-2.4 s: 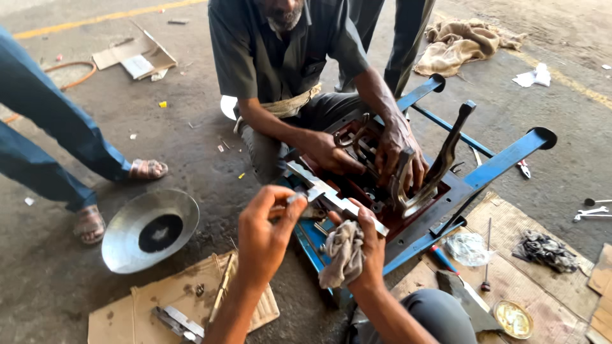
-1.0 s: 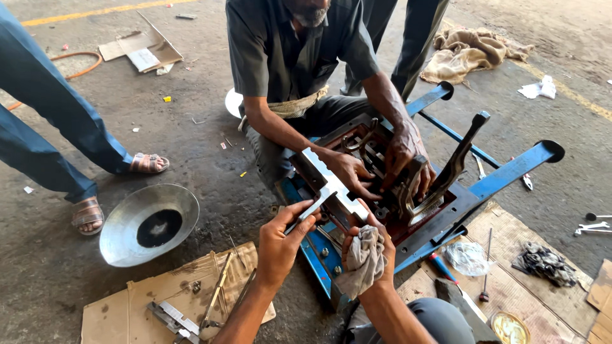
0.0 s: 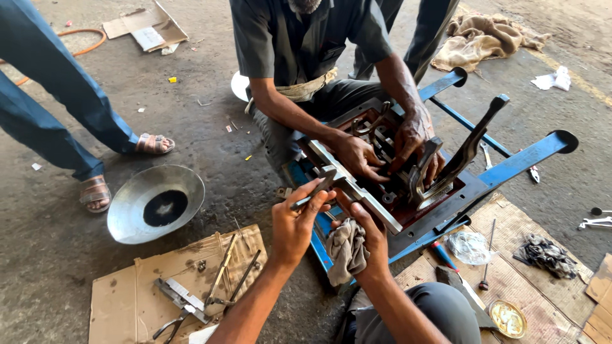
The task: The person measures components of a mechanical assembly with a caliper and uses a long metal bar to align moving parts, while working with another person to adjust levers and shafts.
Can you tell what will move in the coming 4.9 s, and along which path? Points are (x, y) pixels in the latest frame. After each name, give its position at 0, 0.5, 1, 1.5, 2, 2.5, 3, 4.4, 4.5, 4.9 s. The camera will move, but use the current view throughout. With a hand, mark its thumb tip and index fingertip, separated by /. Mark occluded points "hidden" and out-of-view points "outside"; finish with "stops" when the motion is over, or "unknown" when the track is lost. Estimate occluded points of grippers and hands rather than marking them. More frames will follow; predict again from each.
metal shift fork with notched rail: (340, 179) (333, 182) (336, 183) (330, 194) (319, 177) (324, 177) (322, 177) (355, 132) stops
grey cloth rag: (347, 250) (350, 243) (354, 239) (352, 241) (350, 241) (351, 237) (347, 232) (413, 287) (465, 253) (503, 129)
left hand: (322, 193)/(325, 179) (321, 196)/(323, 179) (324, 199)/(324, 179) (323, 193)/(319, 179) (317, 193)/(311, 176) (318, 196)/(310, 177) (313, 194)/(306, 176) (309, 173)/(316, 156) (318, 180)/(326, 164) (331, 189)/(339, 176)
right hand: (358, 207)/(347, 196) (364, 199)/(348, 190) (367, 193)/(349, 195) (346, 198)/(332, 200) (347, 198)/(334, 187) (349, 200)/(334, 190) (347, 188)/(338, 175) (394, 227)/(382, 226) (472, 196)/(455, 194) (548, 110)/(545, 112)

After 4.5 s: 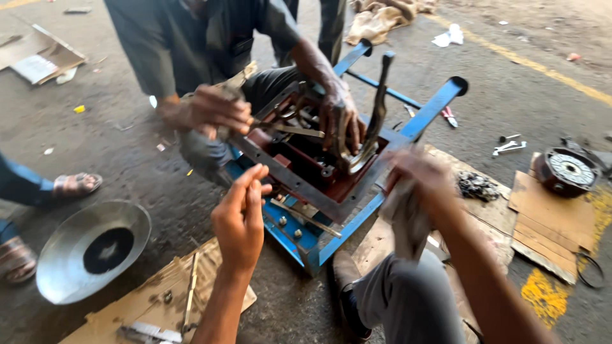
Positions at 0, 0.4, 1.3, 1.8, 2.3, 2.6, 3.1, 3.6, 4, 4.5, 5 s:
grey cloth rag: (406, 215) (415, 95) (428, 117) (440, 116) stops
flat metal bar: (156, 332) (156, 332) (156, 332) (156, 332) (156, 332) (156, 332) (156, 312) (166, 303) (132, 278) (162, 162) (253, 148)
left hand: (254, 184)/(258, 165) (271, 190)/(276, 174) (274, 192)/(279, 177) (244, 194)/(248, 179) (159, 265)/(160, 258) (151, 331)/(154, 333) (177, 315)/(168, 320) (184, 305)/(176, 314) (139, 274)/(145, 279) (187, 179)/(196, 184) (267, 163)/(275, 158)
right hand: (401, 161)/(387, 163) (447, 69)/(446, 72) (444, 100)/(452, 86) (361, 179)/(352, 181) (218, 270)/(209, 261) (232, 303)/(232, 301) (240, 300)/(239, 301) (246, 298)/(247, 298) (231, 293)/(231, 292) (220, 204)/(212, 197) (289, 187)/(281, 174)

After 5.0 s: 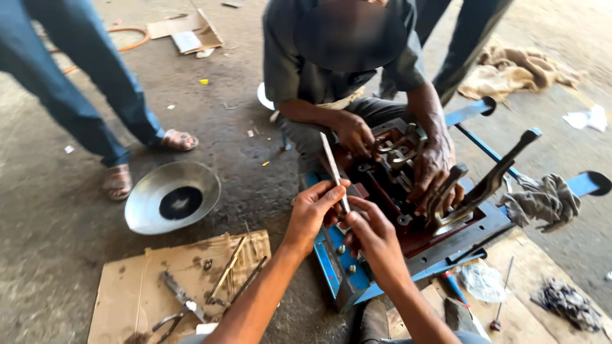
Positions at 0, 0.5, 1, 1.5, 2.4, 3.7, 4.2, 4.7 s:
flat metal bar: (334, 172) (343, 173) (362, 176) (359, 184) hidden (183, 292) stops
dark shift fork with long silver rail: (186, 302) (186, 302) (186, 302) (186, 302) (189, 286) (354, 182) (341, 176) (349, 181)
left hand: (340, 188)/(348, 185) (347, 190)/(356, 189) (351, 199)/(358, 191) (352, 201)/(359, 194) (188, 299)/(180, 300) (319, 209)/(324, 185) (339, 209)/(344, 191) (347, 219)/(351, 197)
right hand: (352, 217)/(348, 201) (361, 210)/(351, 203) (377, 205)/(370, 192) (378, 202)/(370, 192) (287, 267)/(279, 264) (371, 210)/(367, 217) (355, 208)/(350, 209) (360, 214)/(357, 217)

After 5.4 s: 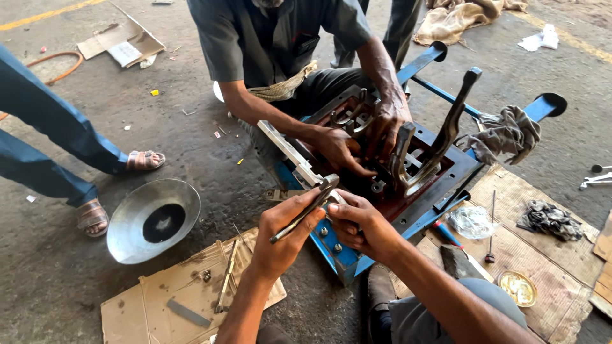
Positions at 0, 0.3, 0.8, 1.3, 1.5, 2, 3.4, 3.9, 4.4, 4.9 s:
dark shift fork with long silver rail: (313, 180) (311, 181) (312, 184) (313, 186) (314, 186) (316, 185) (315, 183) (314, 185) (334, 195) (346, 193)
left hand: (322, 211)/(322, 188) (320, 211)/(320, 189) (320, 214)/(322, 189) (321, 213)/(322, 188) (321, 213)/(323, 189) (324, 213)/(326, 188) (327, 210)/(329, 186) (327, 211)/(331, 187) (315, 212)/(318, 209) (313, 192)/(317, 181)
right hand: (332, 203)/(330, 209) (331, 205)/(329, 209) (330, 205)/(329, 211) (332, 205)/(330, 209) (333, 205)/(330, 210) (335, 204)/(332, 210) (339, 202)/(333, 210) (339, 203)/(340, 215) (342, 199)/(337, 208) (366, 171)/(341, 190)

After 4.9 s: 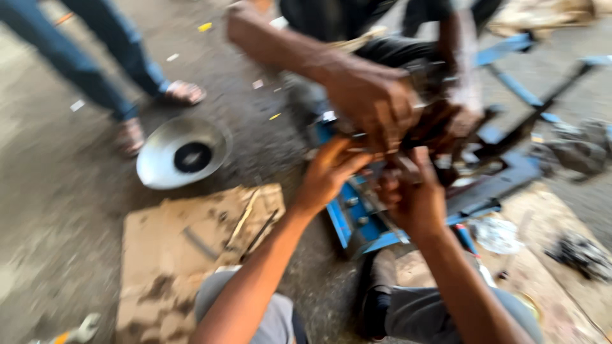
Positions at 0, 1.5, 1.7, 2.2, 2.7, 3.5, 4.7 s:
flat metal bar: (200, 244) (200, 244) (202, 233) (206, 231) (203, 232) (235, 130) (337, 145)
left hand: (363, 156)/(370, 146) (232, 250)/(233, 239) (223, 246)/(218, 246) (228, 242)/(218, 250) (224, 241)/(213, 252) (261, 172)/(268, 172) (340, 161)/(344, 169)
right hand: (424, 148)/(390, 162) (319, 246)/(319, 247) (323, 245)/(324, 247) (317, 247)/(315, 247) (311, 249)/(307, 250) (317, 205)/(307, 188) (360, 193)/(363, 163)

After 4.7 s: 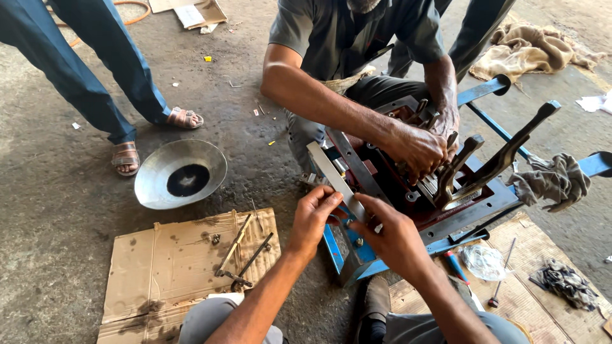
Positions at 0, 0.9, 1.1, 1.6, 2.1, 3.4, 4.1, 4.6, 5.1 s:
flat metal bar: (337, 181) (356, 176) (365, 172) (385, 166) (383, 165) (379, 141) hidden hidden hidden
metal shift fork with slim rail: (234, 246) (234, 246) (234, 246) (234, 246) (234, 246) (234, 246) (242, 234) (240, 240) (305, 206)
left hand: (338, 193)/(341, 201) (344, 198)/(345, 176) (346, 199)/(347, 177) (347, 200)/(350, 182) (351, 200)/(355, 187) (341, 191)/(348, 179) (237, 278)/(231, 258) (235, 245)/(234, 245) (296, 226)/(291, 216)
right hand: (355, 224)/(359, 196) (386, 200)/(375, 195) (393, 197)/(384, 189) (406, 191)/(396, 185) (404, 190)/(396, 183) (377, 203)/(370, 190) (316, 275)/(311, 270) (287, 276)/(282, 272) (354, 199)/(341, 168)

